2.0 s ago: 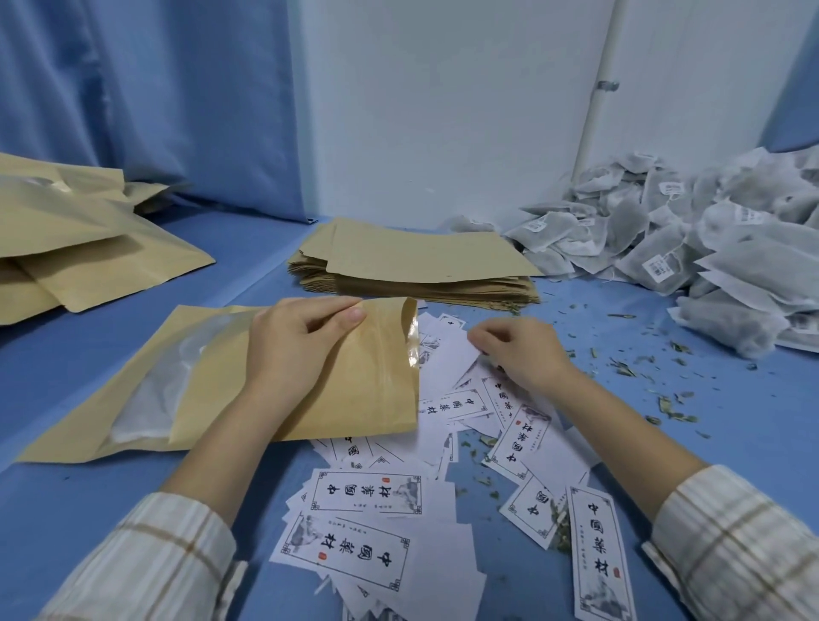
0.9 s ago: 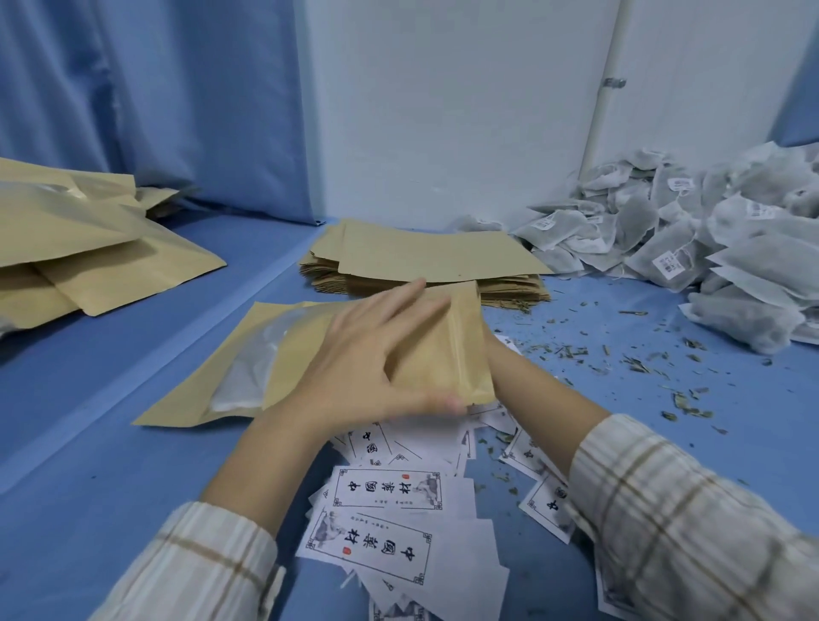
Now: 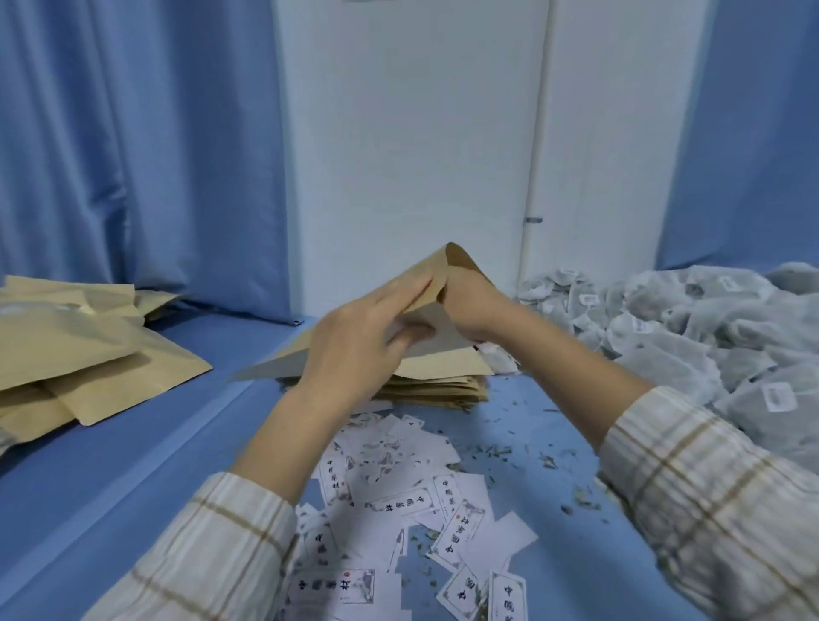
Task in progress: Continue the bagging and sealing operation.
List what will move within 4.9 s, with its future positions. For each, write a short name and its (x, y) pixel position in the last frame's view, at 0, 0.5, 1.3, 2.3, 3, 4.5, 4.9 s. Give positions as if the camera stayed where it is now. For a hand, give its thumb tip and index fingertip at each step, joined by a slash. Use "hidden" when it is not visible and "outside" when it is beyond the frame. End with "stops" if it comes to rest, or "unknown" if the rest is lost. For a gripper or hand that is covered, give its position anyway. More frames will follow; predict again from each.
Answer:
kraft paper pouch with window: (377, 327) (436, 322) (502, 396) (495, 388) (464, 373) (408, 356) (127, 295)
left hand: (427, 323)/(436, 264) (413, 211)/(406, 213) (457, 259)/(457, 270) (436, 265)/(435, 270) (403, 262)/(401, 267) (394, 383)/(403, 364) (215, 340)/(234, 338)
right hand: (429, 290)/(421, 300) (517, 198)/(521, 175) (475, 274)/(474, 254) (447, 278)/(494, 271) (503, 270)/(548, 270) (512, 389)/(490, 365) (203, 296)/(224, 329)

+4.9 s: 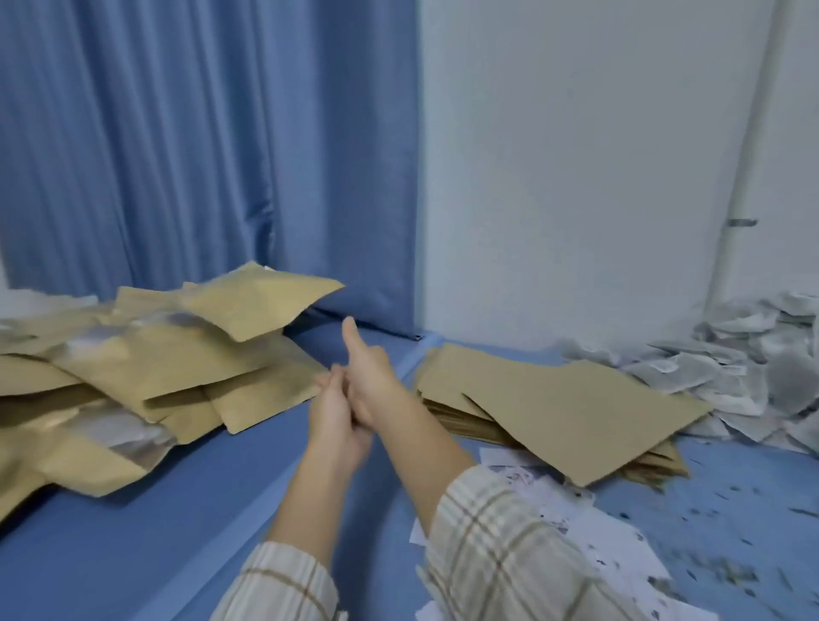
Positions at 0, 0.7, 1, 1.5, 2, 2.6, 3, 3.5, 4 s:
kraft paper pouch with window: (586, 416) (587, 404) (600, 415) (628, 402) (649, 600) outside outside (643, 620) (666, 617)
left hand: (351, 367)/(370, 366) (513, 428)/(523, 432) (532, 407)/(545, 428) (635, 415)/(555, 370) (790, 561)/(725, 550) (713, 535)/(743, 586) (746, 567)/(757, 611) (740, 568)/outside outside
right hand: (342, 317)/(357, 351) (530, 435)/(536, 434) (531, 423)/(523, 415) (619, 433)/(642, 479) (766, 589)/outside (754, 594)/(740, 598) (797, 593)/outside outside outside/(801, 587)

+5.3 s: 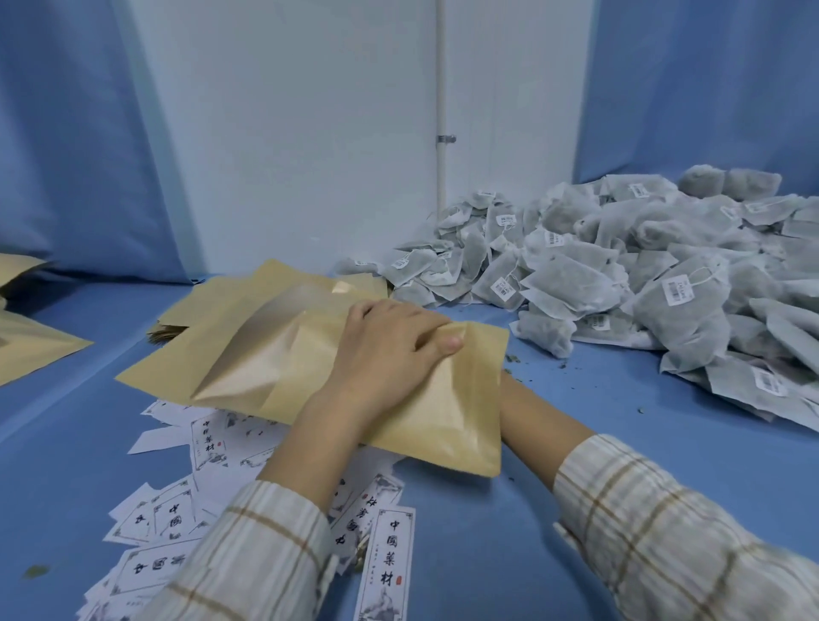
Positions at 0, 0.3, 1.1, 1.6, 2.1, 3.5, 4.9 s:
kraft paper pouch with window: (326, 369) (389, 381) (388, 394) (400, 385) (392, 401) (408, 399) (425, 393)
white herb sachet: (544, 330) (544, 330) (552, 319) (446, 360) (340, 400) (357, 400) (379, 384)
left hand: (458, 329)/(453, 318) (503, 308)/(487, 321) (466, 312)/(457, 307) (498, 324)/(488, 314) (486, 314)/(475, 311) (501, 325)/(490, 316) (530, 330)/(518, 319)

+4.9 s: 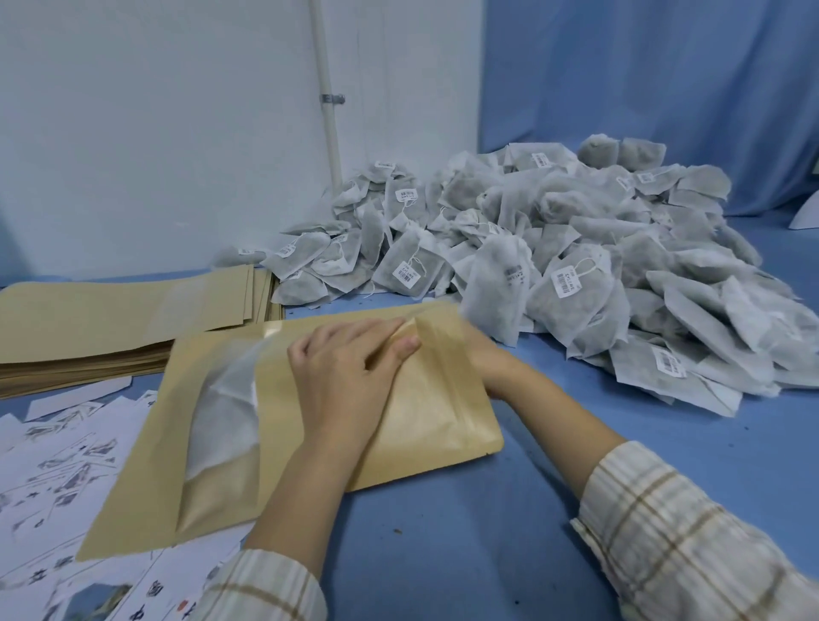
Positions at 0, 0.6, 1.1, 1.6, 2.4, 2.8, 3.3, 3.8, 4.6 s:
kraft paper pouch with window: (294, 423) (263, 435) (329, 407) (327, 406) (307, 417) (314, 415) (379, 386) outside outside
white herb sachet: (224, 423) (194, 437) hidden hidden hidden hidden hidden hidden hidden
white herb sachet: (496, 287) (479, 305) hidden hidden hidden hidden hidden hidden hidden
white herb sachet: (573, 293) (573, 293) (573, 293) (573, 293) (514, 351) (498, 353) hidden hidden hidden
left hand: (415, 333)/(405, 317) (378, 324)/(365, 312) (454, 340)/(443, 326) (445, 338)/(437, 323) (416, 320)/(407, 308) (429, 319)/(423, 311) (543, 349)/(533, 332) (77, 395)/(99, 367) outside
right hand: (421, 346)/(409, 335) (471, 311)/(500, 283) unknown

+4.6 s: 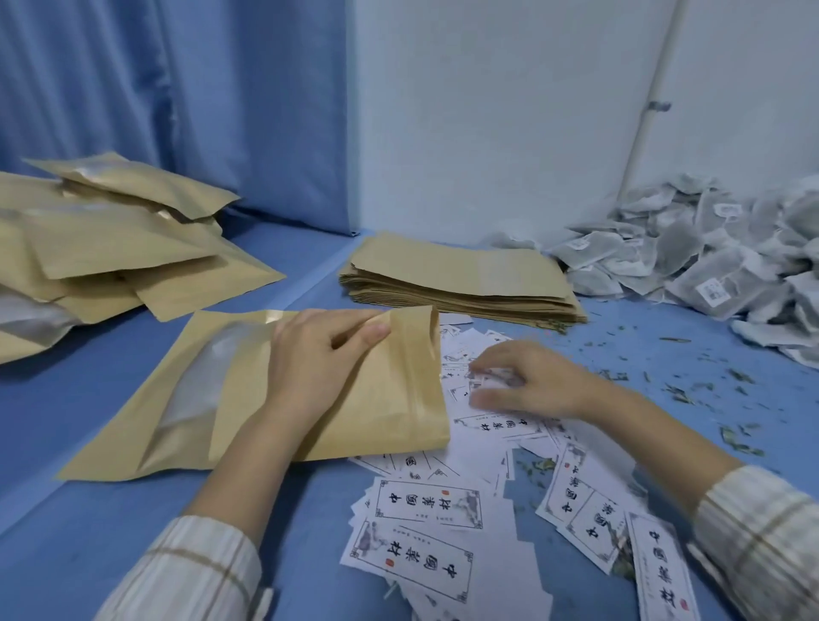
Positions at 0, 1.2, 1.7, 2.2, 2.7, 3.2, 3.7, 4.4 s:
kraft paper pouch with window: (269, 391) (318, 383) (370, 370) (418, 303) (424, 203) (509, 273) (544, 285) (558, 313)
left hand: (384, 313)/(390, 308) (434, 313)/(442, 293) (477, 353)/(459, 278) (420, 329)/(462, 242) (410, 91)/(414, 54) outside (547, 20)/(502, 102) (558, 43)/(515, 109)
right hand: (469, 396)/(465, 371) (463, 353)/(455, 349) unknown

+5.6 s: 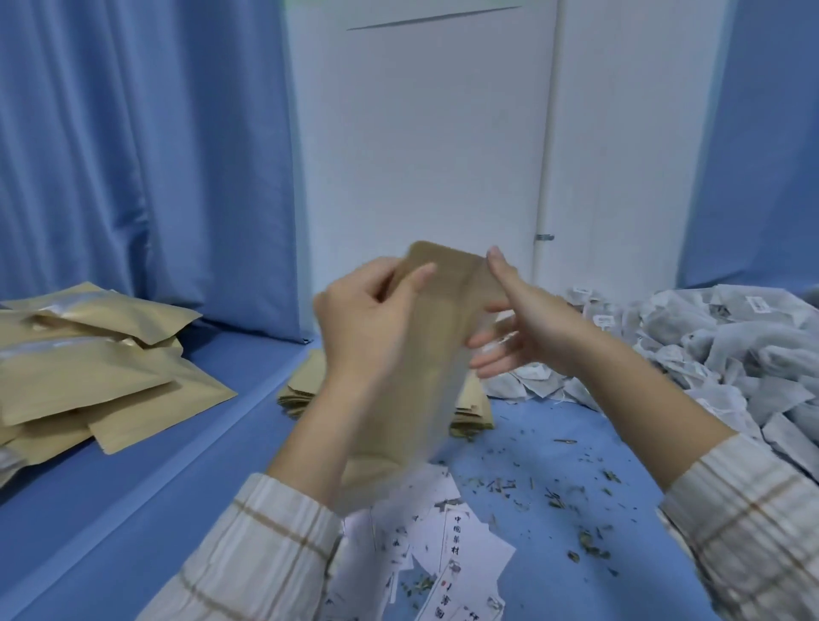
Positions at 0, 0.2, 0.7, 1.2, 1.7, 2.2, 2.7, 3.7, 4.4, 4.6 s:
kraft paper pouch with window: (412, 371) (356, 405) (381, 357) (88, 289) (63, 344) stops
kraft paper pouch with window: (384, 382) (384, 382) (384, 382) (384, 382) (367, 375) (376, 385) (264, 312) (325, 507) (328, 520) (326, 523)
left hand: (426, 263)/(411, 300) (528, 324)/(523, 335) (380, 431)/(370, 403) (174, 362)/(214, 364) (294, 402)/(307, 398) (321, 386)/(330, 392) (266, 381)/(268, 318) (448, 445)/(429, 460) (401, 452)/(415, 482) (412, 468)/(422, 498)
right hand: (482, 254)/(477, 314) (493, 313)/(490, 329) (479, 411)/(473, 389) (169, 318)/(181, 356) (287, 376)/(291, 370) (334, 427)/(323, 412) (288, 327)/(266, 338) (437, 480)/(447, 483) (411, 482)/(407, 488) (424, 476)/(423, 492)

